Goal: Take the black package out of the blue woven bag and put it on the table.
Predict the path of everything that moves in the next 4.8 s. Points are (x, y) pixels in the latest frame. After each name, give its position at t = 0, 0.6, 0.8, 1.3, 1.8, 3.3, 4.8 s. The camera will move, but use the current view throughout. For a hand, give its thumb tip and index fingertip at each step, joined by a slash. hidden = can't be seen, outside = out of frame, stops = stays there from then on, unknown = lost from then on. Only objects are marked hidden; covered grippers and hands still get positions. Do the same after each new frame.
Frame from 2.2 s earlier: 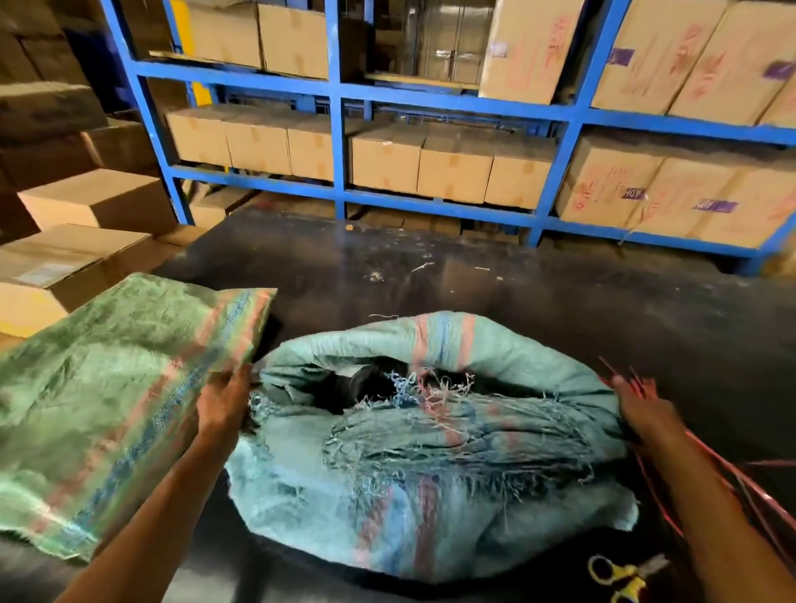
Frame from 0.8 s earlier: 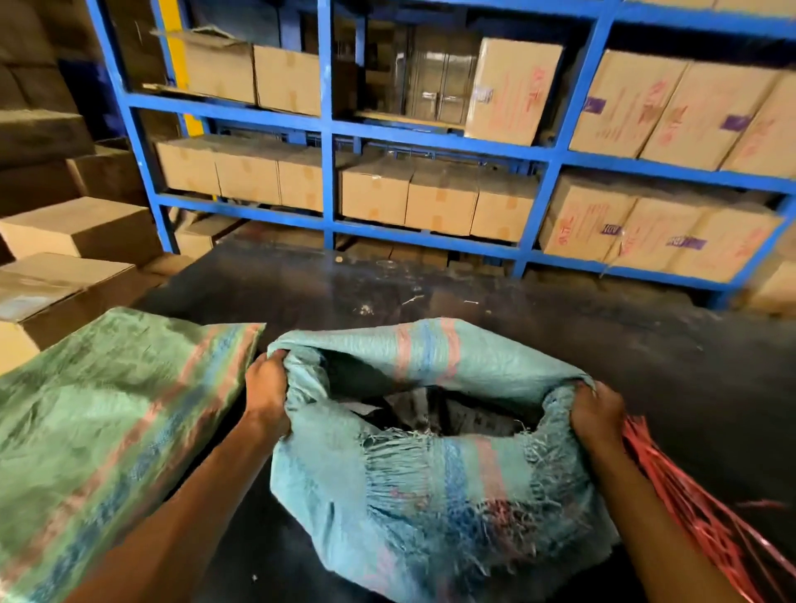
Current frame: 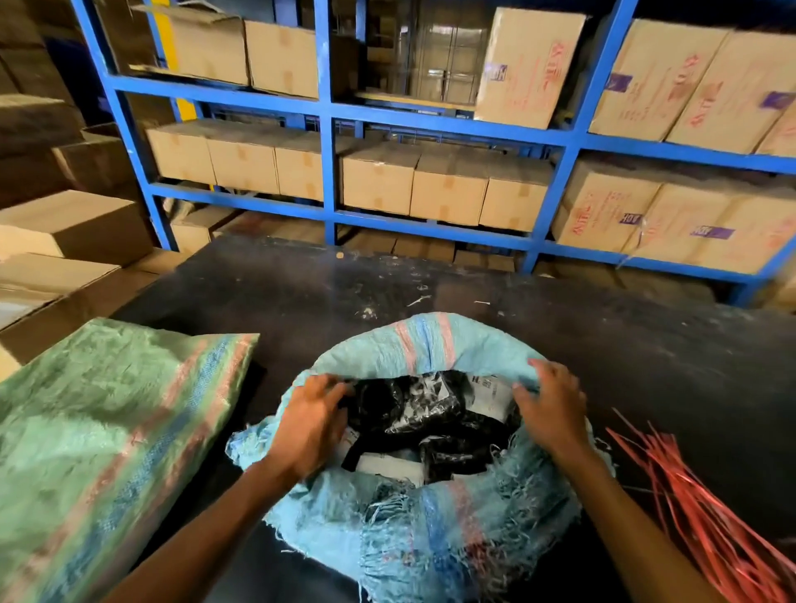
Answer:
blue woven bag: (425, 458) (405, 454) stops
black cylindrical package: (377, 404) (374, 409) (356, 417) (438, 347) (556, 597) hidden outside
black cylindrical package: (404, 464) (381, 466) (383, 465) (514, 445) outside hidden outside
black cylindrical package: hidden hidden hidden hidden (364, 438) (348, 387) outside
black cylindrical package: hidden hidden hidden hidden hidden (461, 432) outside
left hand: (345, 413)/(352, 398) (328, 408)/(334, 391) (316, 399)/(326, 382) (377, 349)/(381, 340) outside (334, 405)/(335, 374) outside
right hand: (517, 385)/(528, 365) (392, 481)/(356, 443) (398, 469)/(370, 434) (509, 504)/(549, 485) outside (408, 479)/(413, 443) outside

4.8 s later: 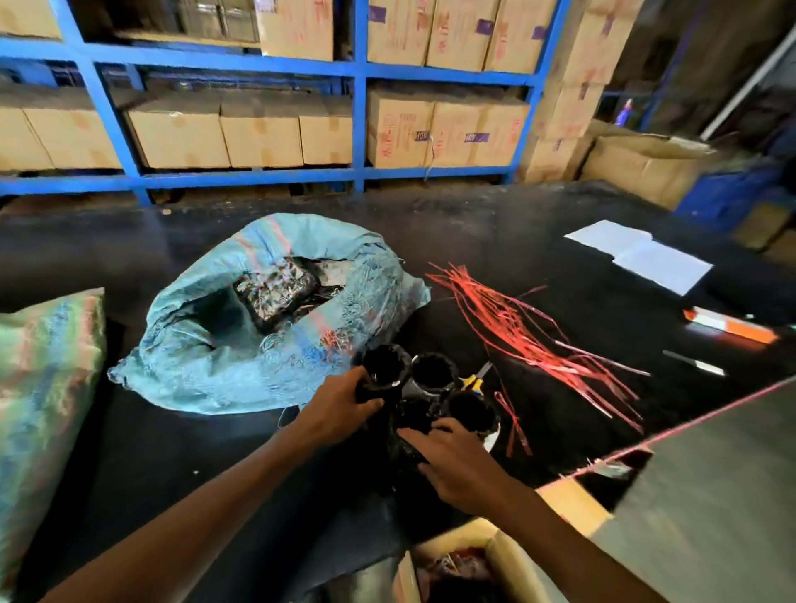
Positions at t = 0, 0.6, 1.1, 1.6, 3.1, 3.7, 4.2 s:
black cylindrical package: hidden hidden hidden hidden (260, 298) (248, 311) (251, 313)
black cylindrical package: hidden hidden hidden (354, 304) (364, 279) (377, 280) (381, 287)
left hand: (378, 402)/(367, 390) (312, 353)/(323, 340) (242, 337)/(245, 342) (270, 341)/(267, 342) (289, 310)/(287, 300) (280, 321)/(273, 318) (281, 323)/(271, 323)
right hand: (423, 489)/(401, 440) (397, 348)/(395, 350) (316, 280)/(315, 288) (361, 309)/(365, 285) (380, 286)/(376, 287) (377, 297)/(396, 266) (396, 276)/(400, 275)

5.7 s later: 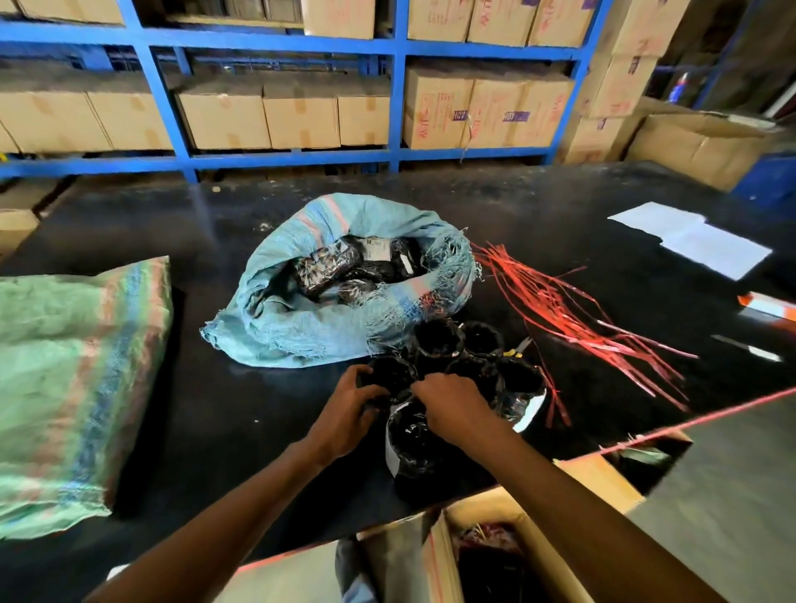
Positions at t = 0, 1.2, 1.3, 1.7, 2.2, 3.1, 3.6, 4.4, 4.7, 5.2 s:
shiny black round package: (357, 292) (357, 292) (357, 292) (357, 292) (362, 296) (273, 306) (296, 392) (324, 398) stops
shiny black round package: (407, 257) (406, 253) (406, 253) (410, 262) (404, 270) (337, 326) (333, 448) (347, 465) stops
black rectangular package with label: (327, 266) (327, 266) (327, 266) (310, 246) (309, 268) (309, 268) (309, 268) (309, 268) (319, 266) (309, 265)
black rectangular package with label: (376, 255) (376, 255) (376, 255) (376, 255) (376, 255) (376, 255) (376, 255) (376, 255) (368, 257) (374, 274)
left hand: (369, 412)/(387, 398) (347, 272)/(358, 244) (340, 283)/(352, 252) (327, 254)/(319, 239) (336, 302)/(368, 272) (276, 334)/(263, 290) (298, 419)/(287, 373) (316, 341)/(319, 330) (310, 283)/(309, 254) (309, 276)/(307, 242)
right hand: (433, 398)/(420, 387) (398, 264)/(391, 238) (400, 269)/(396, 245) (413, 289)/(400, 272) (403, 268)/(393, 259) (356, 293)/(342, 287) (344, 410)/(320, 394) (348, 303)/(345, 309) (377, 256)/(381, 260) (359, 255)/(396, 266)

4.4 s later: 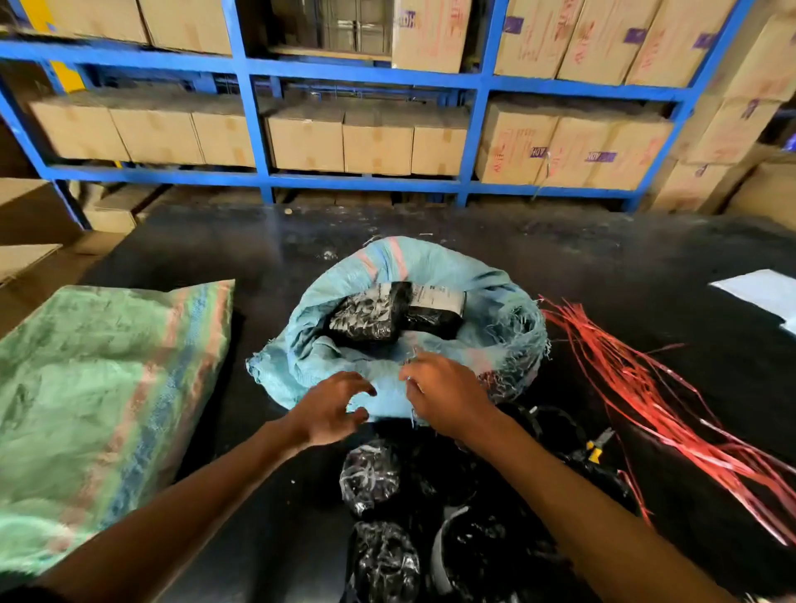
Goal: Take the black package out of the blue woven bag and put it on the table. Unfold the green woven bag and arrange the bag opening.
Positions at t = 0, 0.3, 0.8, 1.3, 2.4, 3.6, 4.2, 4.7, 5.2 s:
green woven bag: (106, 416) (106, 416) (106, 416) (106, 416) (106, 416) (106, 416) (106, 416) (106, 416) (63, 512)
black rectangular package with label: (368, 315) (379, 312) (369, 307) (358, 220) (272, 250) (228, 487) (250, 481) (225, 480) (225, 480)
black rectangular package with label: (435, 310) (431, 307) (434, 322) (445, 259) (378, 324) (292, 538) (278, 564) hidden hidden
left hand: (369, 409)/(373, 392) (368, 331)/(371, 299) (367, 321)/(370, 284) (372, 210)/(359, 200) (285, 271)/(274, 224) (211, 585)/(240, 512) outside/(284, 534) (65, 470)/(76, 438) (13, 476)/(29, 411)
right hand: (412, 377)/(407, 381) (444, 312)/(448, 319) (422, 302)/(458, 318) (443, 245)/(460, 241) (390, 304)/(403, 304) (297, 549)/(330, 545) (326, 506)/(308, 521) (156, 402)/(158, 406) (33, 504)/(34, 514)

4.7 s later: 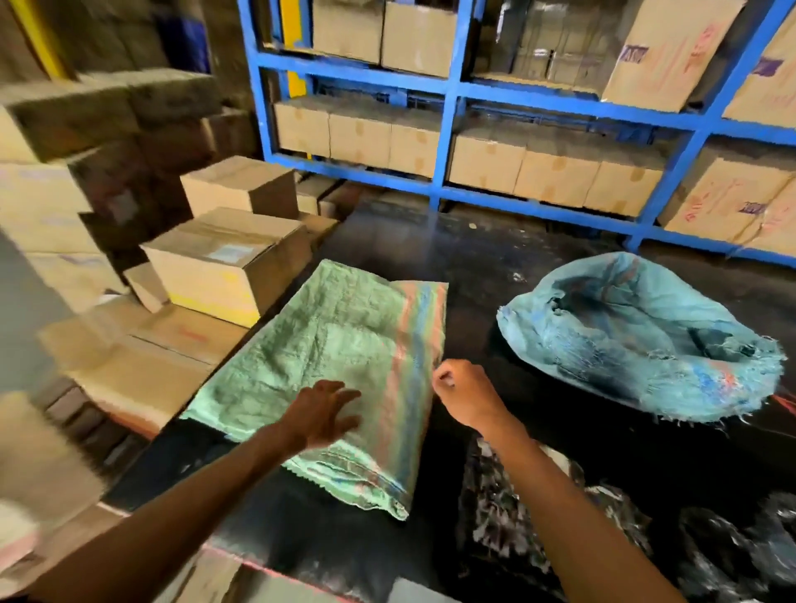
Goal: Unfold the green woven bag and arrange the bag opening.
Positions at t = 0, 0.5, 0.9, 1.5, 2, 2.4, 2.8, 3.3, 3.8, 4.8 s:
green woven bag: (342, 373) (277, 408) (259, 408) (256, 282) (390, 153) (382, 335) (373, 366) (384, 342) (364, 342) (355, 359)
left hand: (362, 415)/(360, 390) (306, 404)/(316, 356) (313, 383)/(330, 355) (322, 219)/(339, 195) (309, 111)/(341, 70) (266, 370)/(292, 357) (316, 342)/(328, 308) (304, 335)/(319, 308) (336, 326)/(344, 320) (275, 280)/(273, 290)
right hand: (437, 382)/(433, 386) (329, 433)/(326, 441) (392, 373)/(400, 358) (382, 283)/(395, 270) (426, 122)/(434, 99) (355, 396)/(365, 378) (396, 323)/(398, 316) (435, 287)/(429, 279) (389, 334)/(389, 327) (488, 338)/(496, 340)

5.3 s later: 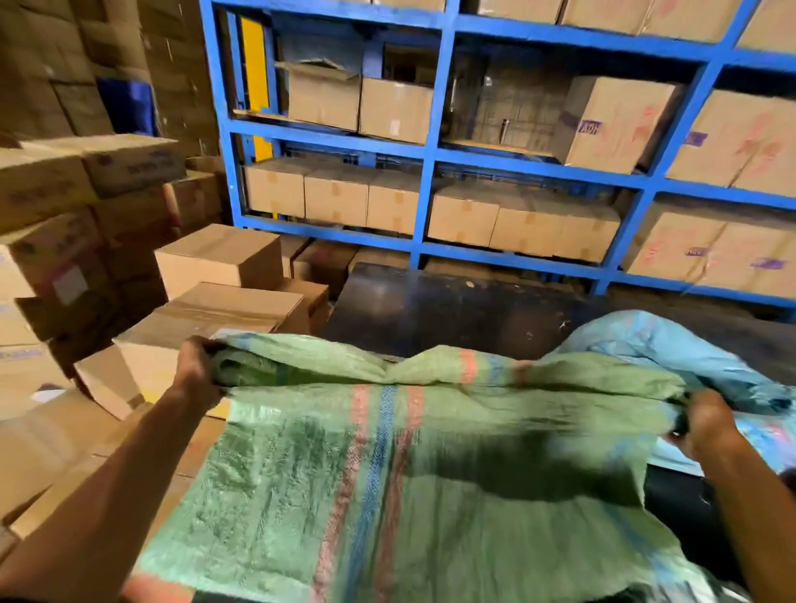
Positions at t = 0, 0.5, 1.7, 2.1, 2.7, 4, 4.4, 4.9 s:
green woven bag: (429, 472) (417, 490) (434, 499) (429, 498) (434, 496) (434, 498) (431, 473) (434, 479)
left hand: (207, 344)/(233, 345) (202, 372)/(223, 381) (216, 381)/(217, 393) (246, 391)/(242, 393) (242, 376)/(259, 375) (248, 391)/(242, 391) (247, 365)/(264, 370) (249, 382)/(240, 380)
right hand: (683, 395)/(671, 394) (636, 388)/(623, 389) (660, 416)/(650, 421) (625, 430)/(638, 439) (651, 393)/(631, 400) (626, 428)/(651, 429) (629, 405)/(622, 398) (611, 412)/(629, 410)

